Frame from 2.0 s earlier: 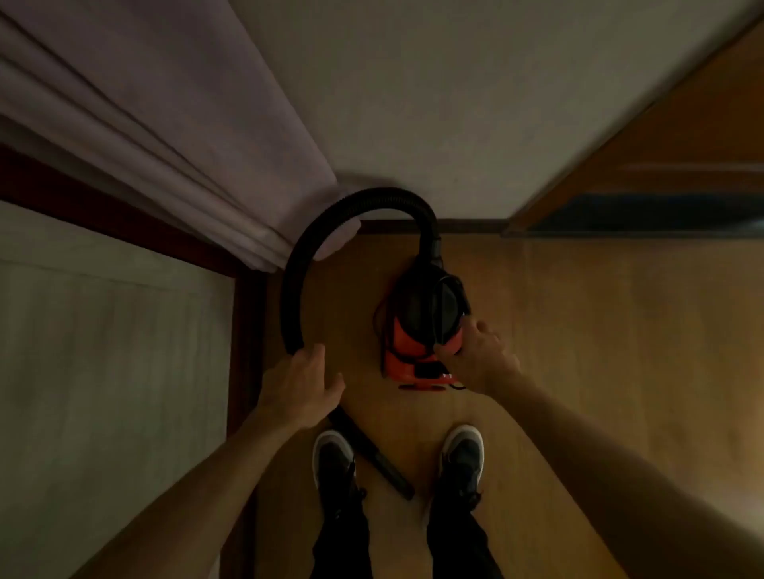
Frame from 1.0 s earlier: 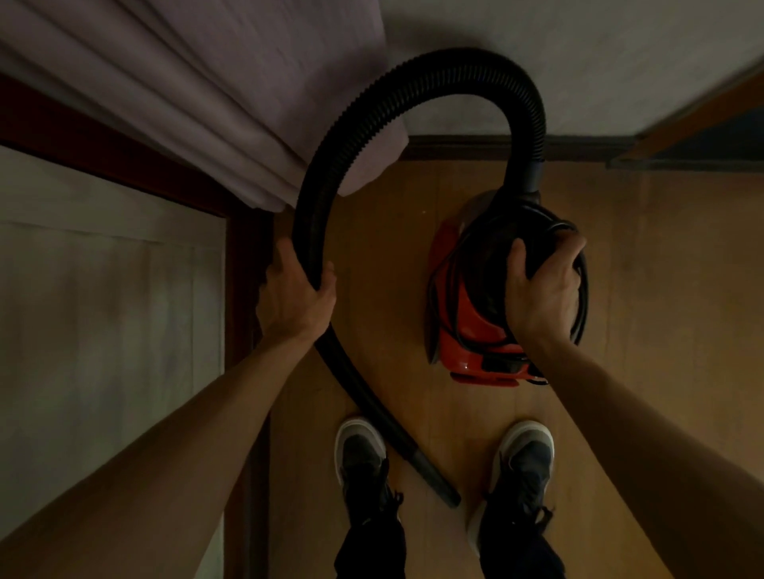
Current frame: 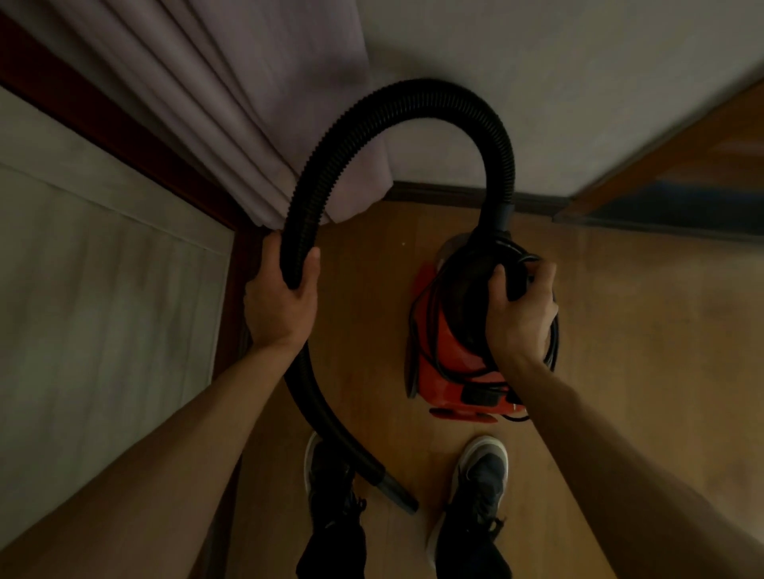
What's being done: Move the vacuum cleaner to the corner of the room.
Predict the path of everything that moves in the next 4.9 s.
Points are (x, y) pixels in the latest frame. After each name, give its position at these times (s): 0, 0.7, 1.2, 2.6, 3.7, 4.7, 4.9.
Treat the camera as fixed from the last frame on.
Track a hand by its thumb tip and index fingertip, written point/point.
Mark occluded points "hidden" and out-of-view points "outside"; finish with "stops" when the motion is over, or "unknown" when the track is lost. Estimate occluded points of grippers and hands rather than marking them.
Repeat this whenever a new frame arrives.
red and black vacuum cleaner: (475, 328) outside hidden hidden hidden hidden hidden

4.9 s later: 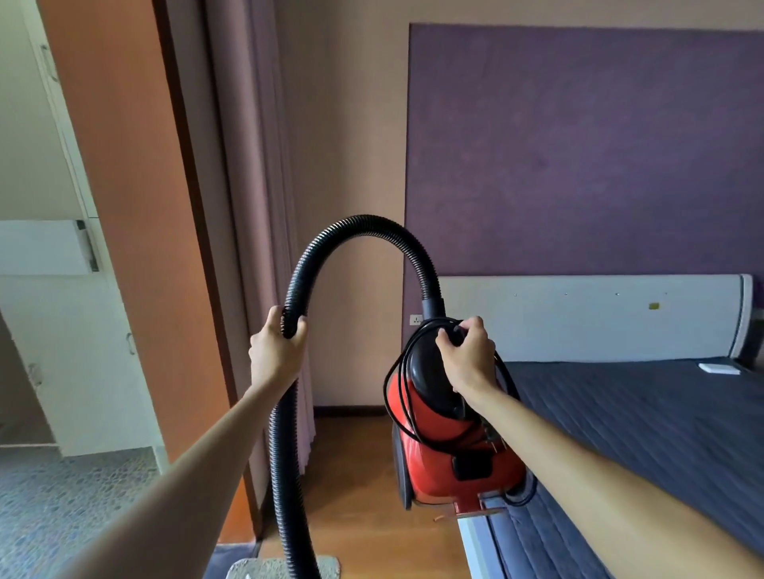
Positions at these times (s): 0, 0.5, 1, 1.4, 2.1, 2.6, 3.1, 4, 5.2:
red and black vacuum cleaner: (451, 420) (431, 357) (438, 329) (438, 306) (402, 294) (367, 282) (343, 281) (336, 316) (340, 387)
black ribbed vacuum hose: (295, 304) (318, 268) (346, 255) (358, 245) (332, 250) (302, 246) (277, 251) (275, 305) (287, 405)
left hand: (300, 318)/(295, 319) (322, 276)/(317, 279) (349, 261)/(345, 265) (362, 250)/(359, 254) (336, 252)/(334, 256) (306, 247)/(305, 250) (284, 252)/(280, 251) (283, 307)/(282, 307) (294, 403)/(289, 407)
right hand: (443, 327)/(457, 332) (427, 290)/(436, 294) (432, 272)/(440, 275) (430, 261)/(436, 263) (394, 259)/(399, 259) (358, 253)/(362, 252) (330, 255)/(333, 254) (315, 293)/(316, 292) (320, 370)/(321, 367)

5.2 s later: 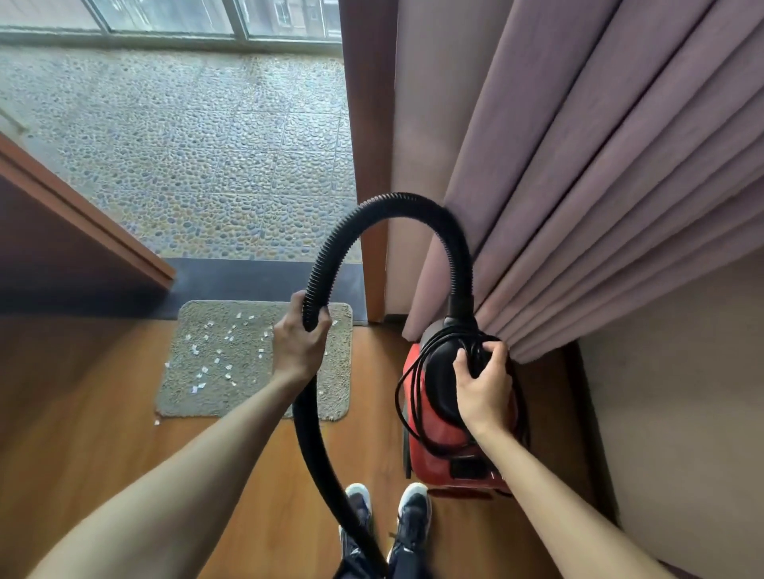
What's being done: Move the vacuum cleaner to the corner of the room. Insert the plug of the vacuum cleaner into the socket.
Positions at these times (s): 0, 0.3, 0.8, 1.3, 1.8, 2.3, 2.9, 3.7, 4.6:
red and black vacuum cleaner: (456, 408) (447, 421) (435, 414) (431, 413) (427, 406) stops
black ribbed vacuum hose: (318, 293) (325, 315) (341, 334) (350, 344) (357, 341) (354, 341) (388, 321) stops
left hand: (323, 306)/(315, 299) (330, 331)/(322, 324) (343, 346)/(335, 342) (350, 357)/(342, 355) (358, 354)/(350, 350) (354, 357)/(345, 349) (358, 360)/(346, 343) (410, 331)/(395, 306) (481, 302)/(478, 265)
right hand: (462, 348)/(479, 350) (448, 369)/(462, 370) (435, 375)/(447, 376) (427, 379)/(438, 380) (426, 376)/(436, 377) (424, 372)/(433, 374) (424, 384)/(440, 377) (467, 357)/(492, 319) (546, 351)/(590, 312)

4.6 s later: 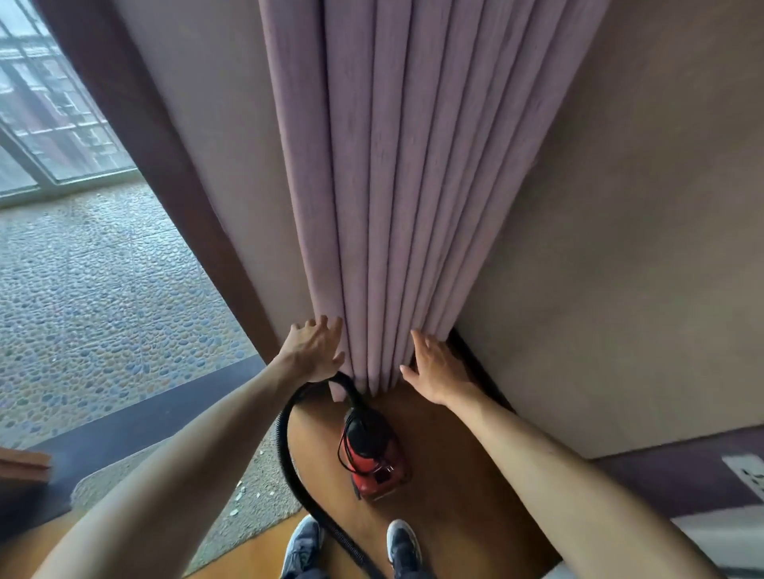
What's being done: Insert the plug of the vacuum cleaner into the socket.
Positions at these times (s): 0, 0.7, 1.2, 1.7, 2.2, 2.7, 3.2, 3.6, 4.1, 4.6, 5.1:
black power plug with cord: (387, 468) (387, 468) (387, 468) (387, 468) (387, 468) (387, 468) (386, 466) (394, 465) (430, 448) (471, 445) (558, 473)
left hand: (346, 351)/(336, 326) (346, 382)/(353, 357) (350, 410)/(354, 391) (350, 435)/(363, 404) (359, 436)/(366, 415) (357, 425)/(367, 411) (361, 423)/(369, 415) (357, 416)/(366, 413) (374, 417)/(372, 417) (404, 440)/(397, 439) (465, 480)/(456, 483)
right hand: (400, 363)/(416, 325) (420, 425)/(450, 407) (405, 471)/(432, 453) (399, 483)/(423, 470) (388, 488)/(411, 478) (366, 462)/(384, 462) (381, 447)/(378, 457) (392, 453)/(385, 455) (423, 440)/(419, 437) (462, 439)/(463, 440) (546, 468)/(541, 470)

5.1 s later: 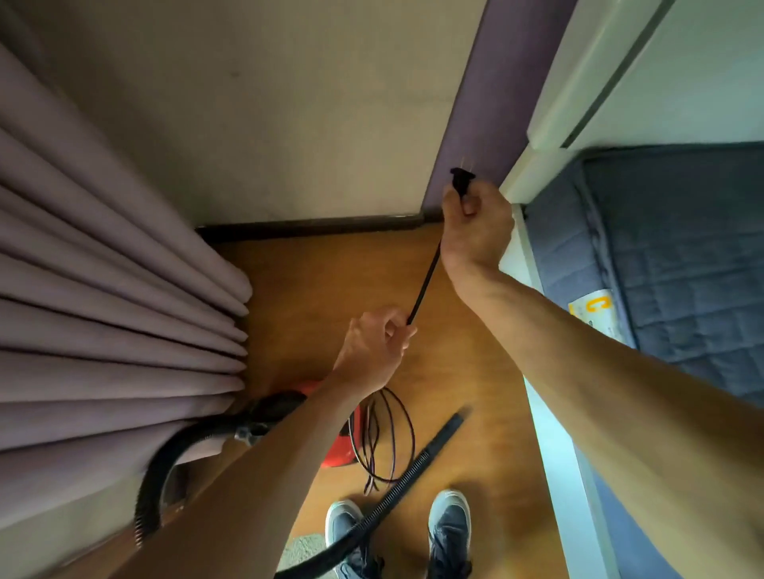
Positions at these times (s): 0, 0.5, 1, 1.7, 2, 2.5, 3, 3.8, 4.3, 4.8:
black power plug with cord: (462, 179) outside hidden hidden outside outside outside stops
left hand: (411, 325)/(410, 340) (618, 130)/(616, 146) outside outside outside (583, 57)/(601, 46) (560, 93)/(571, 88) (559, 103)/(564, 100) (558, 106)/(565, 107) (554, 99)/(560, 100)
right hand: (452, 188)/(451, 198) outside unknown

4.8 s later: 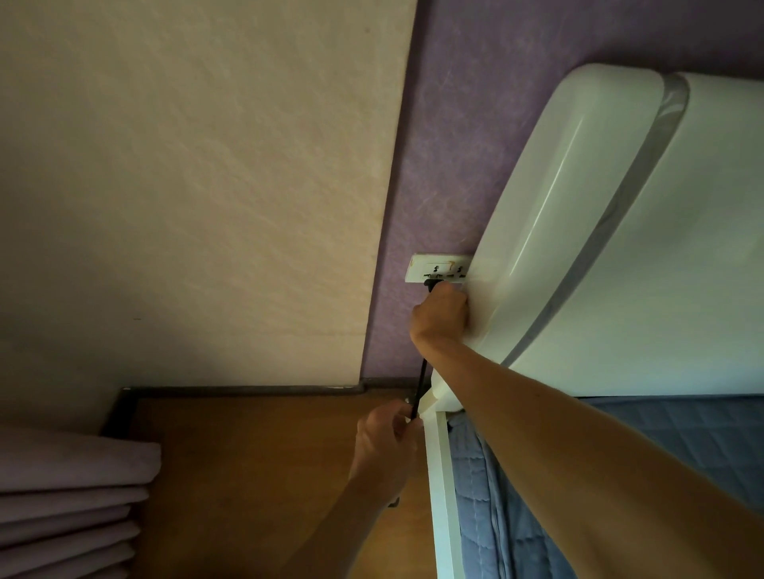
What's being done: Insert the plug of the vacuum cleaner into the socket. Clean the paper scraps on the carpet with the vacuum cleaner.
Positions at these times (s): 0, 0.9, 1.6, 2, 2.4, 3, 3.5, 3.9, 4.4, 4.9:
left hand: (416, 415)/(417, 425) (391, 359)/(369, 326) outside unknown
right hand: (431, 300)/(438, 289) (414, 238)/(427, 238) outside unknown

